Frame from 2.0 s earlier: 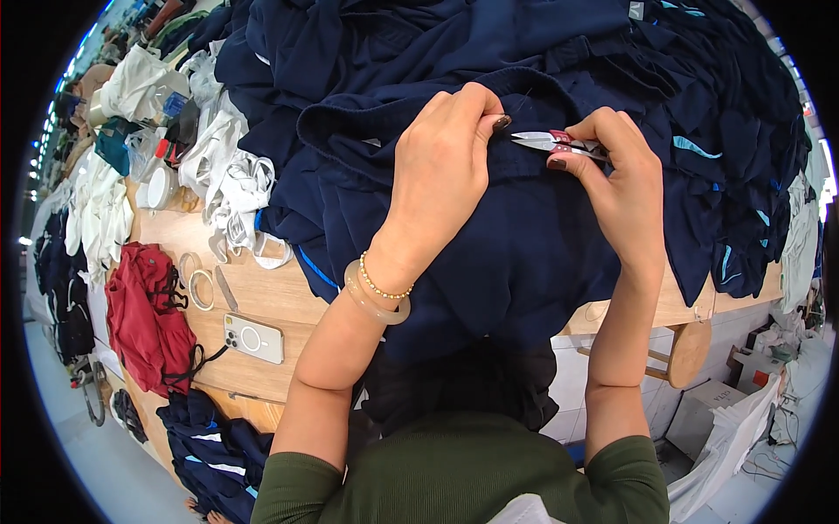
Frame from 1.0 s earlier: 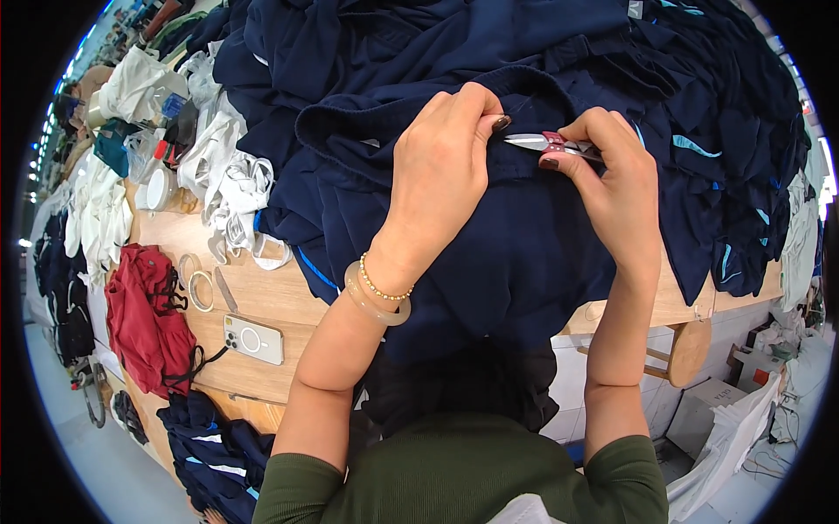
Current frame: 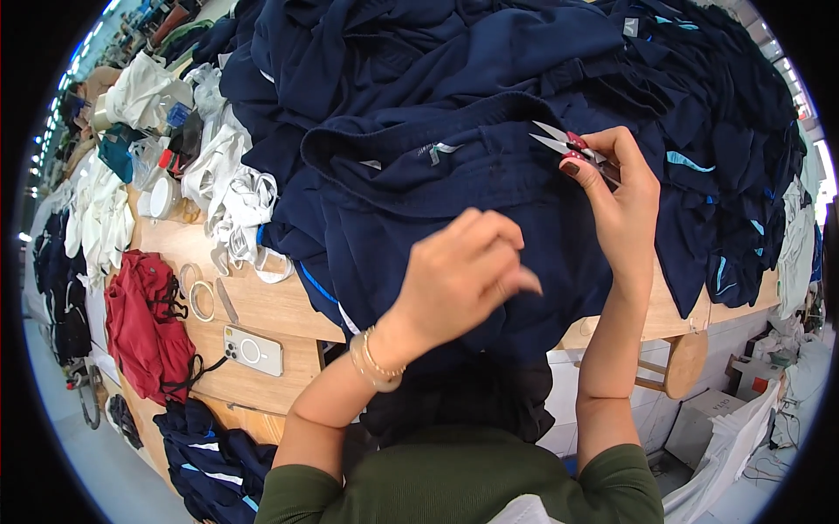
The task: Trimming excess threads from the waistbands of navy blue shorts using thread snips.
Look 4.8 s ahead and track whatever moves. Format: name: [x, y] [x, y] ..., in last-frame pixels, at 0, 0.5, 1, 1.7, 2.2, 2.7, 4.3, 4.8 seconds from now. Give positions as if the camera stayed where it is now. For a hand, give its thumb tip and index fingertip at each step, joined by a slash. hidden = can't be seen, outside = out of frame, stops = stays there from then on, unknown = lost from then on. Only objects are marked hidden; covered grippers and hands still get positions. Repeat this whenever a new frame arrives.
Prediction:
red-handled thread snips: [574, 147] [562, 145] [561, 149] [545, 159] [530, 156] [555, 143] [535, 158] [547, 146]
navy blue shorts: [452, 207] [452, 207] [475, 238] [473, 238] stops
left hand: [509, 248]/[494, 244] [474, 147]/[473, 148] [480, 158]/[486, 148] [480, 151]/[481, 150] [471, 143]/[477, 140] [460, 147]/[463, 149] [466, 156]/[470, 155] [468, 164]/[457, 162]
right hand: [562, 159]/[585, 151] [549, 158]/[568, 146] [549, 162]/[569, 148] [543, 172]/[568, 159] [528, 168]/[549, 150] [546, 160]/[568, 145] [530, 170]/[537, 146] [540, 163]/[550, 139]

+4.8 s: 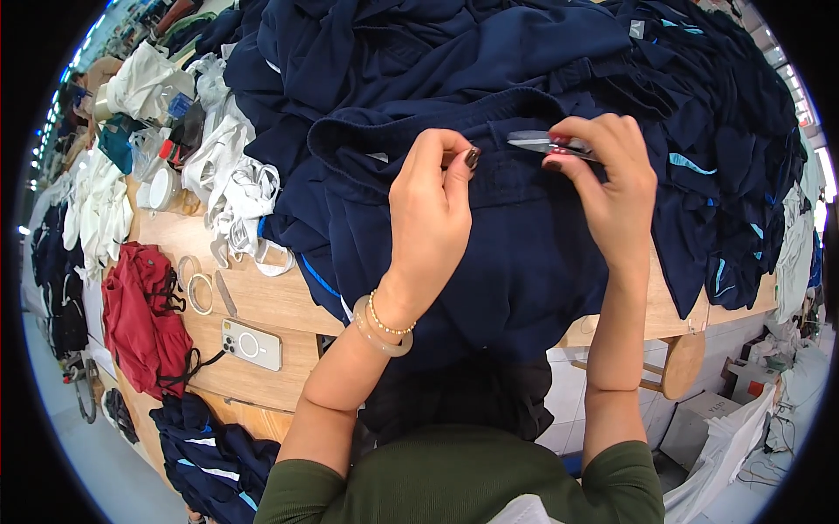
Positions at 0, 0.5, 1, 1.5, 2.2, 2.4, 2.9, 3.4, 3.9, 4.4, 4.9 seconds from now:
red-handled thread snips: [557, 144] [567, 148] [570, 145] [573, 144] [568, 194] [570, 205] [584, 198] [579, 202] [583, 204] [558, 191] [565, 196]
navy blue shorts: [480, 233] [480, 233] [480, 233] [480, 233] [479, 245] [480, 248] [468, 204] [517, 242] [517, 238] [518, 247] [517, 247]
left hand: [478, 159]/[467, 157] [444, 147]/[443, 151] [497, 175]/[494, 171] [505, 209]/[507, 194] [488, 207]/[488, 155] [496, 200]/[506, 150] [509, 240]/[508, 216] [481, 180]/[504, 183] [488, 173]/[517, 170] stops
right hand: [550, 161]/[560, 137] [551, 162]/[567, 138] [555, 159]/[572, 136] [559, 156]/[575, 134] [553, 208]/[572, 185] [556, 212]/[573, 197] [565, 205]/[584, 189] [554, 207]/[581, 187] [558, 210]/[590, 194] [539, 194]/[569, 183] [539, 198]/[572, 185]

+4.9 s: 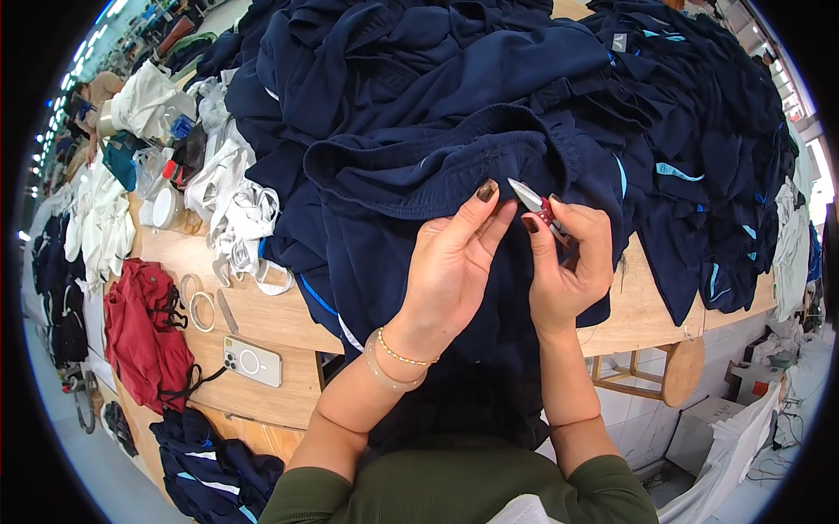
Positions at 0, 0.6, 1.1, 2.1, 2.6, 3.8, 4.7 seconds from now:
red-handled thread snips: [545, 212] [550, 211] [547, 196] [553, 228] [607, 180] [595, 155] [520, 193]
navy blue shorts: [498, 262] [500, 262] [467, 250] [465, 249] [465, 246] [482, 266] [463, 259]
left hand: [473, 195]/[499, 191] [475, 198]/[500, 191] [453, 181]/[489, 188] [454, 185]/[488, 193] [458, 179]/[489, 181] [494, 229]/[484, 202] [459, 182]/[465, 182]
right hand: [521, 216]/[550, 202] [529, 214]/[555, 200] [532, 211]/[556, 182] [514, 217]/[516, 178] [557, 164]/[559, 163] [577, 172]/[588, 152] [520, 205]/[534, 186]

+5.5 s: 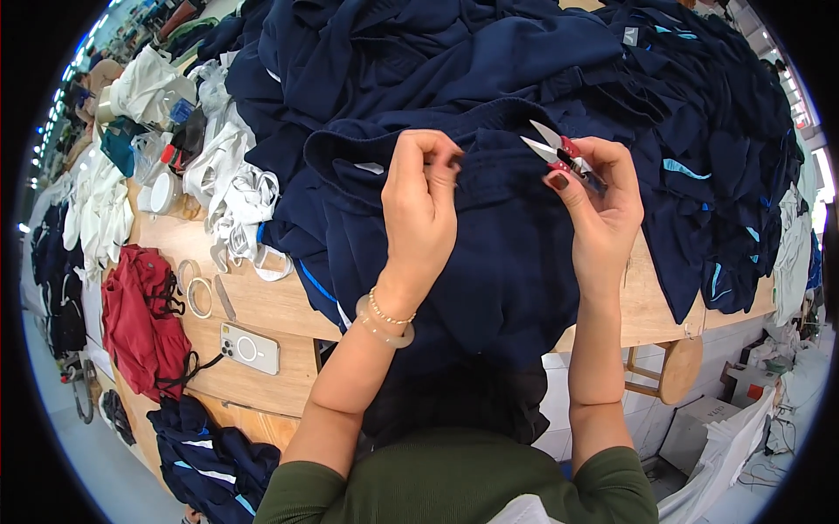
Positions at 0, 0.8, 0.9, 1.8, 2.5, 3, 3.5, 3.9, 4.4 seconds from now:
red-handled thread snips: [565, 156] [543, 170] [540, 171] [535, 166] [569, 150] [533, 165] [533, 164] [526, 166] [583, 150]
left hand: [471, 163]/[453, 139] [496, 207]/[476, 156] [495, 207]/[476, 156] [494, 212]/[475, 159] stops
right hand: [551, 172]/[565, 148] [537, 184]/[557, 161] [535, 186]/[553, 162] [530, 181]/[544, 153] [550, 168]/[562, 143] [533, 178]/[544, 151] [532, 179]/[543, 153] [524, 180]/[537, 155] [580, 155]/[579, 136]

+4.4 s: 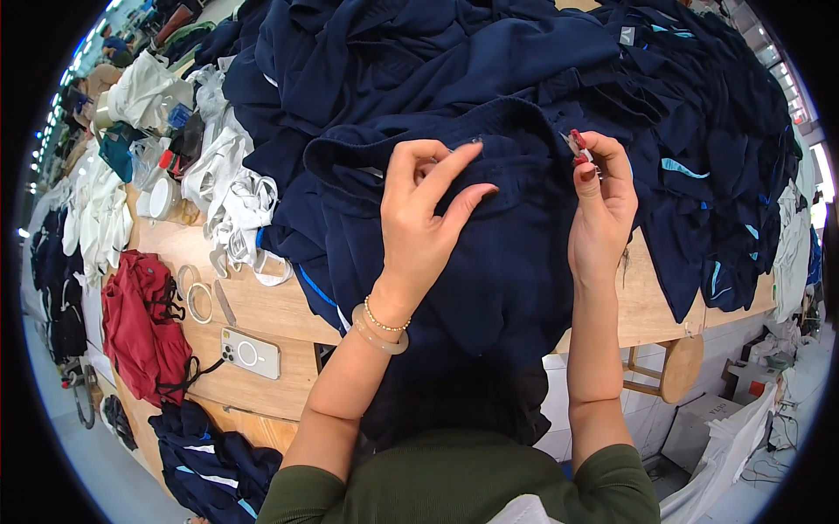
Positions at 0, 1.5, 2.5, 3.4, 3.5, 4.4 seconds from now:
left hand: [490, 190]/[477, 154] [463, 150]/[454, 154] [485, 180]/[466, 158] [487, 191]/[477, 165] [471, 188]/[476, 173] [479, 157]/[483, 154]
right hand: [579, 156]/[578, 138] [568, 153]/[570, 138] [562, 153]/[565, 138] [566, 158]/[572, 141] [564, 160]/[571, 141] [578, 173]/[574, 153]

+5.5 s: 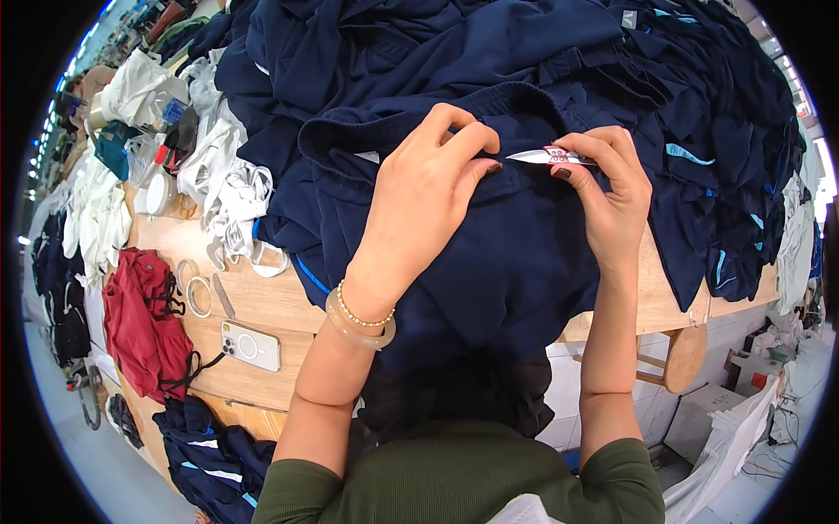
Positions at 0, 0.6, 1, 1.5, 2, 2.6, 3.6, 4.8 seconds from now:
red-handled thread snips: [556, 156] [542, 153] [538, 152] [534, 151] [530, 151] [531, 153] [556, 153] [532, 148]
left hand: [481, 162]/[478, 147] [467, 143]/[470, 139] [464, 141]/[467, 141] [466, 137]/[466, 139] [465, 138]/[467, 138] [461, 138]/[464, 140] [470, 144]/[467, 139] [460, 129]/[469, 132]

